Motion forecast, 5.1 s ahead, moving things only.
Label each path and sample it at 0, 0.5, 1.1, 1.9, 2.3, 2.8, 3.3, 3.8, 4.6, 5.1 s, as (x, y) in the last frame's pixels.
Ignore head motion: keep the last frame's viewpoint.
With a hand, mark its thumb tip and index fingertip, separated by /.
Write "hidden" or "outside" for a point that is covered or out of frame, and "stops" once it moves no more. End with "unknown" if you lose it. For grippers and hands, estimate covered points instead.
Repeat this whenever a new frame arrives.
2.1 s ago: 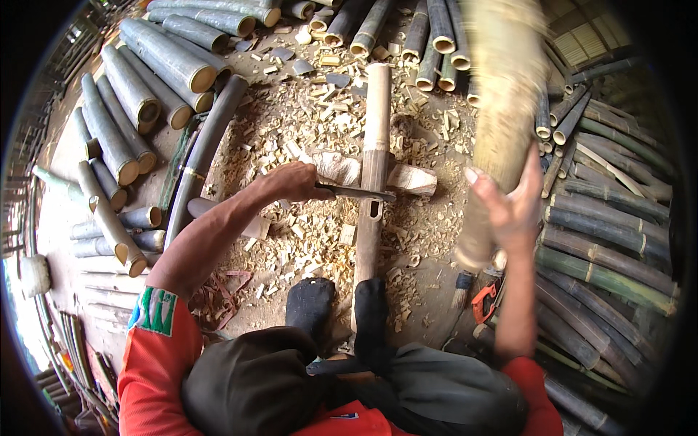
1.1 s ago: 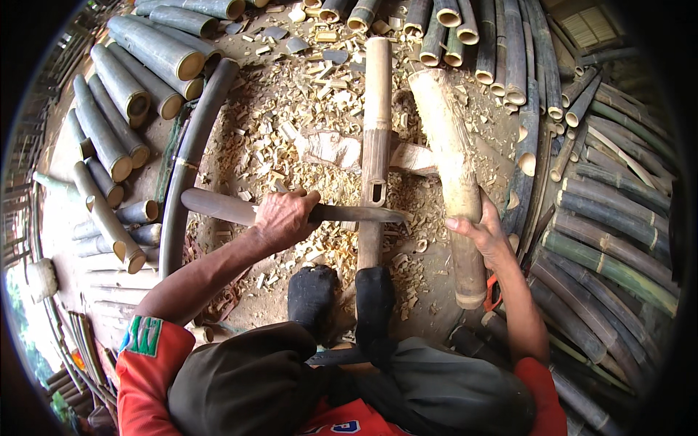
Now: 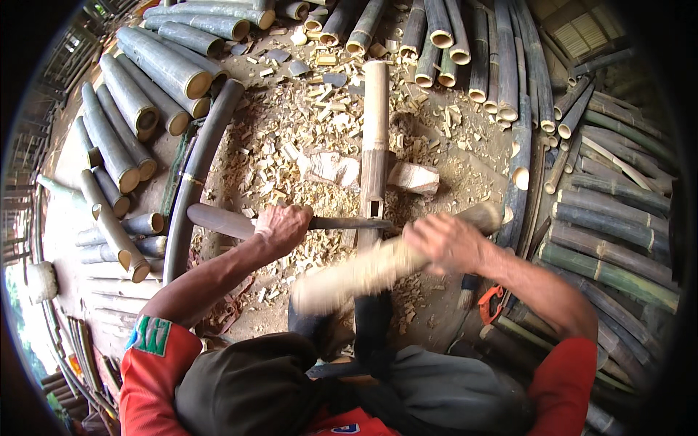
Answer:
thick frayed bamboo mallet: (395, 259) (414, 226) (412, 217) (480, 188) (482, 194) (456, 231) (512, 230) (465, 219) (436, 168) (430, 178)
long straight knife with black handle: (327, 222) (331, 216) (330, 214) (341, 193) (342, 195) (339, 194) (344, 195) (321, 226) (325, 195) (320, 221)
left hand: (302, 216)/(299, 219) (302, 215)/(301, 215) (304, 210)/(303, 208) (335, 199)/(310, 202) (337, 201)/(313, 202) (331, 199)/(306, 201) (333, 203)/(310, 202) (326, 225)/(299, 220) (316, 203)/(292, 200) (305, 226)/(298, 215)
right hand: (422, 250)/(413, 224) (433, 231)/(426, 209) (432, 224)/(424, 199) (469, 231)/(486, 188) (466, 250)/(491, 203) (448, 276)/(468, 239) (450, 280)/(483, 250) (447, 266)/(464, 231) (417, 236)/(438, 199) (425, 225)/(437, 176)

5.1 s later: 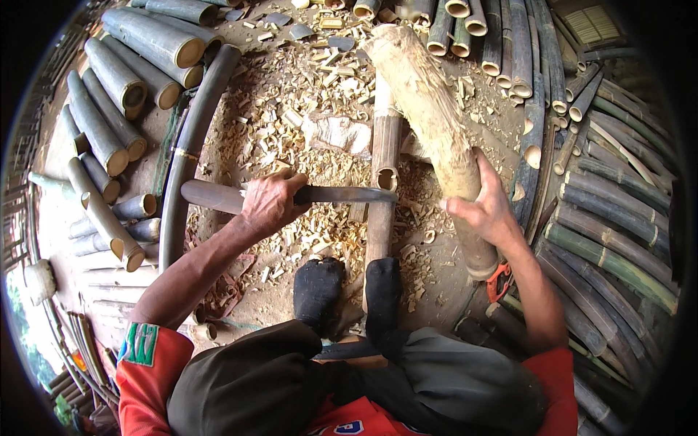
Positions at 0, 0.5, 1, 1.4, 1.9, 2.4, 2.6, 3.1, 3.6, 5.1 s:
thick frayed bamboo mallet: (449, 150) (388, 223) (414, 202) (402, 214) (398, 236) (403, 244) (402, 245) (429, 202) (417, 232) (486, 199)
long straight knife with black handle: (324, 194) (318, 198) (321, 191) (319, 191) (303, 129) (341, 202) (338, 199) (340, 193) (340, 191) (349, 169)
left hand: (308, 200)/(300, 188) (293, 195)/(287, 196) (292, 191)/(289, 191) (289, 189)/(290, 186) (308, 163)/(295, 175) (335, 207)/(314, 198) (315, 198)/(306, 200) (313, 194)/(309, 195) (309, 190)/(308, 187) (343, 177)/(321, 176)
right hand: (444, 201)/(456, 148) (433, 225)/(422, 187) (434, 206)/(419, 178) (427, 215)/(413, 189) (424, 239)/(411, 207) (431, 257)/(422, 217) (437, 248)/(427, 211) (449, 216)/(440, 183) (443, 210)/(431, 186) (469, 253)/(490, 210)

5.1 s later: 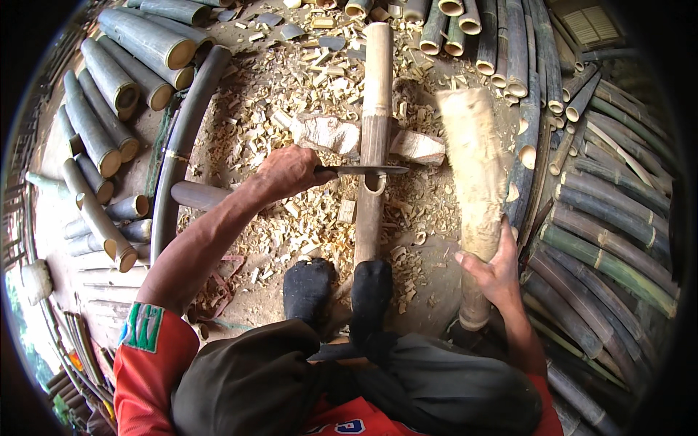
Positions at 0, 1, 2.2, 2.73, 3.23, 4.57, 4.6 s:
thick frayed bamboo mallet: (480, 202) (447, 189) (382, 190) (406, 203) (392, 227) (404, 185) (395, 204)
long straight knife with black handle: (341, 170) (325, 165) hidden (317, 190) (319, 189) (326, 189) (325, 187)
left hand: (335, 178)/(313, 177) (313, 171)/(292, 170) (290, 191)/(284, 193) (288, 189)/(286, 187) (288, 184)/(286, 186) (319, 199)/(306, 186) (317, 196)/(306, 185)
right hand: (461, 257)/(485, 213) (441, 247)/(458, 198) (424, 228)/(427, 182) (429, 219)/(410, 185) (420, 213)/(404, 186) (436, 233)/(447, 191) (435, 235)/(445, 194)

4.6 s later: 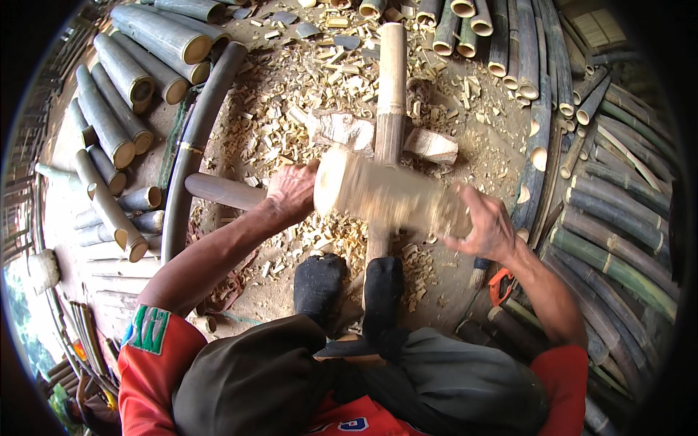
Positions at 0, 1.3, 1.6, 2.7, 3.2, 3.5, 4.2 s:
thick frayed bamboo mallet: (406, 199) (427, 277) stops
long straight knife with black handle: (335, 184) (271, 98) stops
curved carving knife with wrapped wooden handle: (480, 267) (480, 267) (480, 267) (480, 267) (483, 247) (460, 254) (435, 196)
left hand: (328, 192)/(317, 181) (264, 302)/(276, 295) (240, 325)/(250, 316) (177, 293)/(182, 273) (247, 227)/(256, 206) (456, 283)/(485, 254) (448, 227)/(476, 199)
right hand: (444, 232)/(455, 192) (420, 300)/(439, 286) (422, 297)/(439, 282) (458, 267)/(475, 255) (476, 244)/(488, 239) (460, 242)/(459, 232) (433, 205)/(438, 199)

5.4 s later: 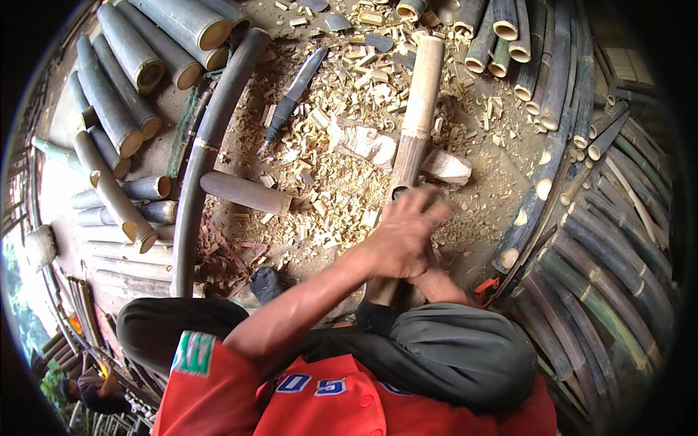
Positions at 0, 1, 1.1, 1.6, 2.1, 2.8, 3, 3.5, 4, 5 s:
curved carving knife with wrapped wooden handle: hidden (395, 252) (394, 251) (375, 210) (358, 222) (403, 210) (400, 225) (393, 254) (366, 244) (380, 208)
left hand: (407, 264)/(439, 209) (386, 294)/(368, 283) (387, 295)/(370, 279) (347, 228)/(338, 222) (336, 241)/(328, 229) (374, 220)/(370, 219) (387, 211)/(385, 212) (379, 286)/(362, 275) (363, 273)/(347, 255) (361, 214)/(353, 209)
right hand: (397, 228)/(392, 219) (398, 220)/(395, 236) (400, 221)/(393, 236) (400, 199)/(386, 200) (388, 204)/(374, 205) (405, 197)/(394, 198) (403, 197)/(393, 196) (396, 225)/(392, 235) (381, 212)/(373, 223) (398, 194)/(389, 193)

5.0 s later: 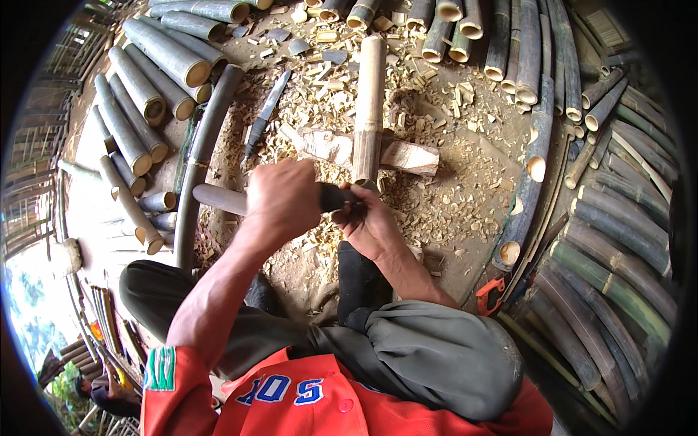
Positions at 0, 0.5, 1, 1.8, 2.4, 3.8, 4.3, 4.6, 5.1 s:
thick frayed bamboo mallet: (408, 276) (408, 276) (408, 276) (408, 276) (408, 276) (408, 276) (408, 276) (425, 279) (469, 289)
curved carving knife with wrapped wooden handle: (330, 197) (367, 226) (311, 158) (293, 158) (337, 197) (447, 236) (456, 244) stops
metal chisel: hidden hidden hidden (200, 134) (200, 134) (179, 140) (267, 107) (417, 178) (414, 219)
left hand: (314, 204)/(305, 200) (394, 279)/(422, 255) (413, 192)/(417, 136) (419, 194)/(438, 149) (431, 233)/(442, 185) (178, 133)/(177, 130) (232, 78)/(265, 63) (426, 179)/(426, 173) (440, 241)/(438, 225)
right hand: (360, 187)/(349, 188) (382, 243)/(382, 234) (415, 171)/(414, 168) (415, 183)/(419, 168) (417, 216)/(419, 210) (448, 253)/(466, 240) (405, 314)/(428, 299) (404, 327)/(428, 309) (432, 312)/(458, 294)

